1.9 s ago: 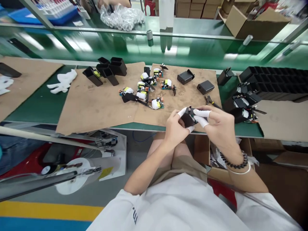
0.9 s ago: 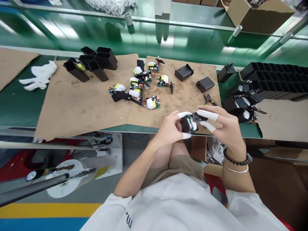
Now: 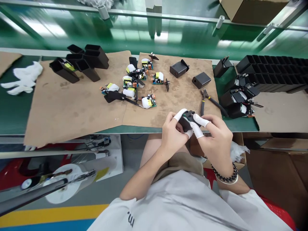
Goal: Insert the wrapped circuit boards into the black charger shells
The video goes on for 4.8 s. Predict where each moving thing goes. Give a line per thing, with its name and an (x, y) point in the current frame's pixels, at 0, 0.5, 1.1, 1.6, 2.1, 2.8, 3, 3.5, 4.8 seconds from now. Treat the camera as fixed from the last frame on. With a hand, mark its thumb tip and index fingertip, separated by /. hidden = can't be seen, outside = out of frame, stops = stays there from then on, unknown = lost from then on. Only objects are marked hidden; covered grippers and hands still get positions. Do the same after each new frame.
black charger shell with circuit board inside: (188, 120) (186, 123) (182, 118) (178, 129) (175, 129) (179, 122) (177, 122) (179, 117) (165, 131)
left hand: (187, 130)/(186, 116) (176, 132)/(178, 114) (160, 127)/(158, 115) (188, 134)/(177, 116) (188, 136)/(173, 121) (181, 132)/(183, 112) (177, 114)/(179, 114) (160, 121)/(156, 112) unknown
right hand: (196, 122)/(193, 121) (184, 126)/(183, 117) (179, 122)/(176, 119) (182, 123)/(175, 125) (186, 128)/(186, 128) (180, 127)/(175, 122) (176, 126)/(173, 121) (176, 120)/(178, 118) (179, 135)/(178, 126)

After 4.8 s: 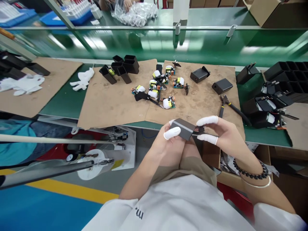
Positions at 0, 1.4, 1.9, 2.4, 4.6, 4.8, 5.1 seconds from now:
black charger shell with circuit board inside: (183, 129) (185, 48) stops
black charger shell: (124, 74) (120, 81) (176, 113) (190, 128) (200, 143) (197, 138) (200, 136)
wrapped circuit board with plug cap: hidden hidden (184, 57) (207, 130) hidden (205, 141) (201, 133)
right hand: (196, 134)/(196, 126) (165, 70)/(169, 66) (186, 52)/(179, 56) (206, 147)/(238, 108) unknown

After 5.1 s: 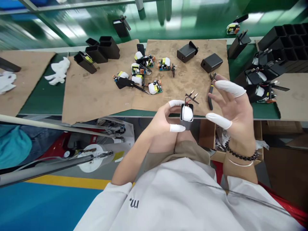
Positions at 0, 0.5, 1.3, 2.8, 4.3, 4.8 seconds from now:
black charger shell: (187, 116) (182, 105) (175, 96) (168, 108) (152, 14) (152, 14)
wrapped circuit board with plug cap: (187, 113) (189, 104) hidden hidden hidden hidden
black charger shell: (85, 62) (85, 62) (85, 62) (85, 62) (84, 63) (149, 105)
wrapped circuit board with plug cap: (233, 28) (233, 28) (233, 28) (233, 28) (153, 34) (195, 91)
left hand: (186, 130)/(185, 104) (184, 116)/(183, 96) (158, 117)/(154, 104) unknown
right hand: (200, 118)/(211, 88) (197, 105)/(193, 100) (186, 106)/(184, 99) (188, 105)/(181, 105) (136, 11)/(140, 17) (194, 93)/(196, 78)

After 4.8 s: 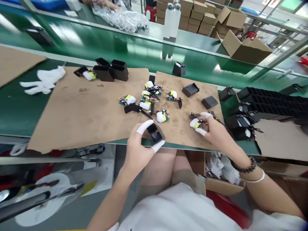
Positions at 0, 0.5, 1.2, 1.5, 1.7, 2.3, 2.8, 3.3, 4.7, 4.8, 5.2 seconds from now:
black charger shell: (155, 133) (176, 132) (188, 157) (195, 162) (198, 166) (199, 167) (192, 158) (192, 156) (190, 144) (186, 139) (197, 138)
wrapped circuit board with plug cap: (197, 123) (198, 123) (211, 169) (220, 177) (224, 181) (223, 181) (226, 184) (225, 179) hidden hidden hidden
left hand: (159, 138)/(153, 121) (177, 140)/(172, 121) (191, 164)/(189, 140) (193, 163)/(195, 143) (186, 165)/(197, 144) (185, 163)/(199, 145) (188, 156)/(194, 141) (183, 156)/(194, 143) (185, 147)/(185, 132) (183, 144)/(182, 129) (174, 147)/(170, 133)
right hand: (198, 126)/(199, 113) (200, 126)/(199, 114) (202, 173)/(227, 141) (209, 179)/(235, 151) (213, 182)/(249, 158) (212, 186)/(239, 156) (205, 176)/(220, 146) (201, 176)/(225, 142) (198, 148)/(193, 142) (187, 147)/(187, 134) (197, 144)/(198, 135)

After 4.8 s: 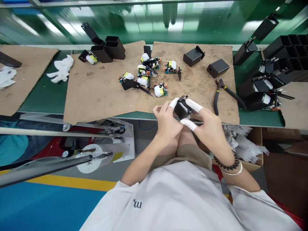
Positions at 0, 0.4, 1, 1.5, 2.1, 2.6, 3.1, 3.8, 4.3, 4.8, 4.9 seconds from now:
black charger shell: (182, 109) (191, 105) (189, 115) (186, 124) (185, 121) (181, 117) (186, 100) (213, 23) (189, 15) stops
black charger shell: (102, 53) (102, 53) (102, 53) (102, 53) (102, 53) (102, 53) (102, 53) (102, 53) (100, 51) (146, 108) (167, 119)
left hand: (183, 116)/(180, 101) (170, 118)/(164, 103) (191, 125)/(182, 105) (184, 131)/(183, 114) (176, 110)/(197, 123) (178, 107)/(196, 113) (195, 118)/(185, 103) (106, 77)/(102, 68) (108, 57)/(97, 46) (153, 115)/(140, 97) (172, 127)/(163, 108)
right hand: (184, 117)/(184, 104) (194, 114)/(194, 103) (187, 124)/(194, 109) (196, 120)/(191, 113) (211, 105)/(200, 95) (201, 109)/(193, 105) (190, 107)/(185, 94) (211, 27)/(225, 20) (161, 42)/(166, 38) (174, 69)/(173, 54) (172, 75)/(168, 55)

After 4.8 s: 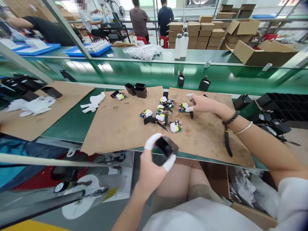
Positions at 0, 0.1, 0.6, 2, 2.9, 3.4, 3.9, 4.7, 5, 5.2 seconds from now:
black charger shell: (166, 147) (184, 158) (196, 169) (202, 171) (207, 179) (203, 176) (202, 176) (201, 176) (199, 177) (198, 176)
wrapped circuit board with plug cap: (184, 107) (184, 108) (187, 114) (240, 197) (220, 186) (215, 183) (216, 186) (210, 181) (210, 183) (208, 182)
left hand: (173, 154)/(162, 136) (190, 167)/(180, 146) (199, 182)/(192, 157) (199, 169)/(203, 163) (205, 179)/(210, 174) (203, 184)/(198, 166) unknown
right hand: (187, 110)/(186, 99) (185, 114)/(181, 99) (189, 116)/(190, 111) (219, 210)/(261, 184) (201, 198)/(247, 182) (200, 195)/(242, 183) (200, 196)/(247, 188) (198, 190)/(232, 178) (199, 193)/(237, 184) (197, 189)/(230, 180)

